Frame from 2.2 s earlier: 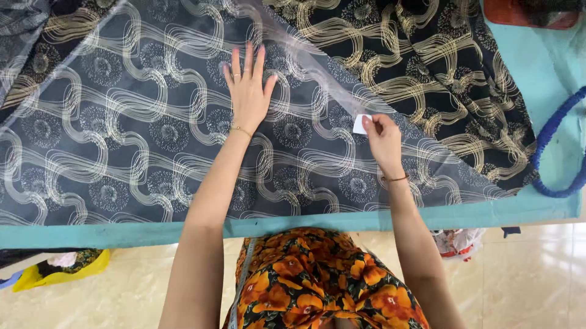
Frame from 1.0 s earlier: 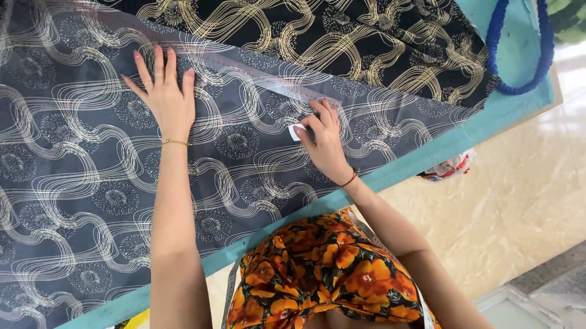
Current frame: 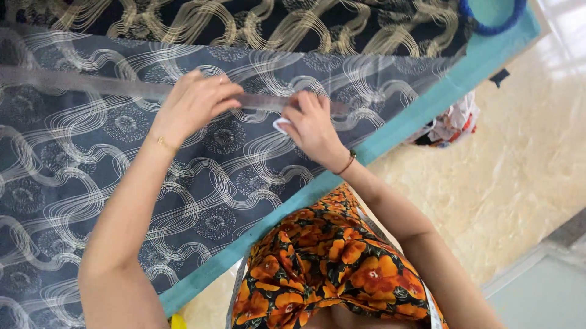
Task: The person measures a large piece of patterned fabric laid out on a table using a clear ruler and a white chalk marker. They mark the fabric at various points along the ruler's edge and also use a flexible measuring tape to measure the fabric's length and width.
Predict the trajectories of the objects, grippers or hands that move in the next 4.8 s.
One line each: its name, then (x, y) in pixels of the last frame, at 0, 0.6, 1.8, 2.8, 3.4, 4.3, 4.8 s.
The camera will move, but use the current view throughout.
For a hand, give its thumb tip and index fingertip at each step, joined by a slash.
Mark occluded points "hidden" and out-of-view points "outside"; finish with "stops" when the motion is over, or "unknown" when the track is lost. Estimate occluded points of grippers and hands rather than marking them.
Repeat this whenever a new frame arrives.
long clear ruler: (169, 92) (162, 72) (299, 124) (294, 134) (254, 120) (250, 76) (246, 64)
white square tailor's chalk: (282, 125) (286, 187) (336, 53) (317, 71) (386, 67) (315, 156) (342, 128)
left hand: (239, 108)/(235, 93) (156, 64)/(119, 51) (307, 104)/(304, 77) (305, 105)/(296, 81) (265, 79)/(239, 49) (232, 35)/(231, 37) (242, 42)/(233, 31)
right hand: (279, 126)/(285, 118) (287, 186)/(289, 181) (336, 48)/(338, 42) (317, 70)/(320, 61) (389, 64)/(389, 72) (317, 156)/(323, 159) (343, 131)/(344, 124)

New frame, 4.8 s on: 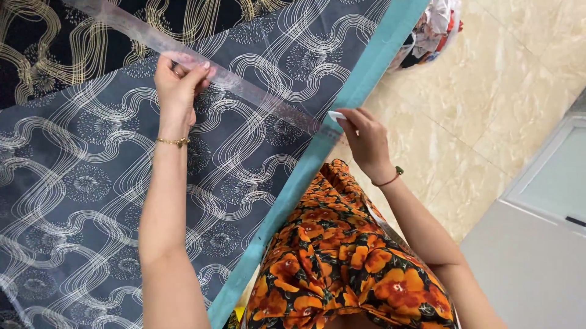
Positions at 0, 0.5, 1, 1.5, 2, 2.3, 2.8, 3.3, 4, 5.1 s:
long clear ruler: (218, 77) (218, 75) (221, 72) (225, 71) (228, 70) (235, 63) (236, 62) (245, 64) (244, 66) (252, 72)
white square tailor's chalk: (337, 117) (328, 122) (315, 116) (321, 116) (304, 110) (304, 106) (319, 113) (304, 104) (308, 104) (335, 89)
left hand: (205, 65)/(191, 56) (207, 62)/(189, 58) (209, 62)/(191, 55) (212, 57)/(194, 52) (218, 56)/(199, 50) (227, 49)/(209, 43) (227, 49)/(210, 44) (235, 46)/(219, 40) (227, 46)/(213, 39) (234, 48)/(224, 36)
right hand: (339, 119)/(338, 111) (331, 123)/(330, 119) (319, 119)/(317, 112) (324, 117)/(327, 115) (307, 112)/(307, 107) (307, 108)/(308, 104) (322, 114)/(323, 111) (305, 104)/(308, 102) (309, 104)/(315, 102) (341, 90)/(345, 90)

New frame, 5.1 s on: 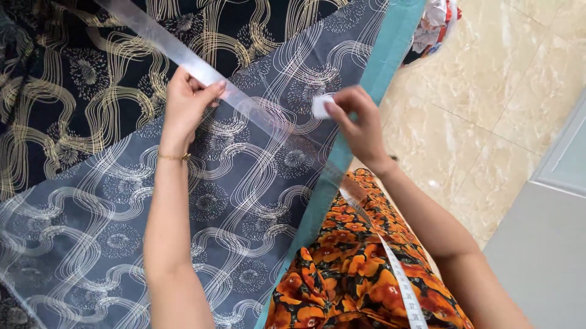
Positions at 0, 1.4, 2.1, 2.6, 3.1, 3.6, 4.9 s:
long clear ruler: (243, 103) (222, 209) (240, 212) (244, 209) (240, 212) (239, 213) (245, 219)
white square tailor's chalk: (322, 107) (283, 153) (215, 125) (218, 130) (235, 145) (225, 145) (221, 154)
left hand: (222, 84)/(211, 75) (219, 196)/(187, 186) (234, 194)/(209, 182) (237, 189)/(209, 176) (235, 194)/(208, 183) (235, 194)/(209, 182) (240, 204)/(212, 195)
right hand: (328, 107)/(333, 106) (289, 152)/(281, 140) (212, 126)/(210, 115) (214, 130)/(213, 121) (235, 147)/(228, 135) (221, 145)/(220, 133) (218, 155)/(217, 145)

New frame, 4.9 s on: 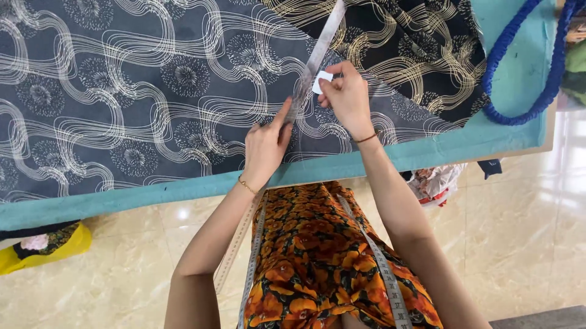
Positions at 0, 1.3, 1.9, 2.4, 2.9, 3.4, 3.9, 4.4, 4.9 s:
long clear ruler: (282, 139) (241, 77) (337, 79) (357, 73) (374, 76) (379, 78) (374, 76) (386, 77) (390, 80)
white square tailor's chalk: (322, 82) (435, 136) (372, 184) (411, 178) (409, 164) (404, 151) (415, 171) (408, 160) (403, 141)
left hand: (289, 126)/(288, 97) outside (336, 72)/(334, 72) (358, 65)/(354, 58) (379, 53)/(374, 45) (384, 54)/(379, 48) (379, 53)/(373, 46) (392, 55)/(386, 47) (399, 57)/(392, 51)
right hand: (321, 80)/(327, 73) (433, 140)/(432, 142) (371, 186)/(372, 190) (411, 182)/(415, 182) (410, 167)/(413, 163) (404, 155)/(406, 150) (414, 175)/(415, 171) (409, 164)/(409, 162) (403, 145)/(406, 144)

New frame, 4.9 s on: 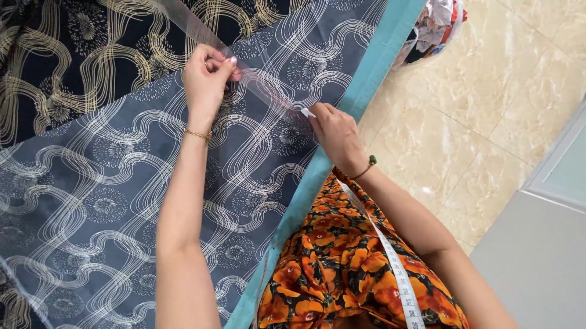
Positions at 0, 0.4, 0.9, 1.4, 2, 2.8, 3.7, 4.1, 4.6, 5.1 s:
long clear ruler: (249, 79) (250, 75) (248, 77) (223, 90) (306, 84) (391, 28) (243, 136) (266, 129) (308, 115) (309, 115)
white square tailor's chalk: (308, 113) (298, 108) (267, 80) (335, 173) (400, 162) (472, 132) (371, 191) (392, 167) (386, 148) (387, 150)
left hand: (233, 58)/(222, 60) (236, 55)/(226, 58) (238, 58)/(227, 61) (227, 92)/(223, 88) (285, 146)/(258, 123) (320, 172)/(295, 154) (333, 184)/(323, 164) (328, 155)/(323, 150) (334, 128)/(328, 129) (334, 129)/(326, 131)
right hand: (310, 117)/(312, 112) (300, 111)/(301, 106) (271, 82)/(274, 77) (339, 178)/(342, 168) (403, 167)/(406, 165) (477, 135)/(475, 138) (377, 196)/(373, 191) (395, 174)/(392, 167) (390, 151)/(392, 142) (391, 154)/(388, 145)

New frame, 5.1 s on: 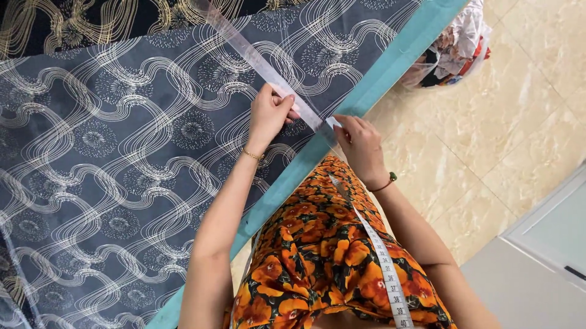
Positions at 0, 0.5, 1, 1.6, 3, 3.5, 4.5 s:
long clear ruler: (270, 75) (276, 73) (277, 72) (279, 71) (355, 31) outside outside
white square tailor's chalk: (333, 122) (329, 121) (315, 105) (318, 106) (437, 130) (420, 26) outside
left hand: (292, 95)/(285, 96) (296, 91)/(286, 95) (296, 91)/(285, 95) (299, 92)/(288, 95) (294, 108)/(284, 93) (322, 112)/(310, 76) (246, 80)/(228, 61)
right hand: (335, 128)/(335, 118) (332, 126)/(331, 117) (317, 107)/(317, 100) (322, 110)/(323, 103) (440, 133)/(439, 137) (427, 30)/(426, 35) outside

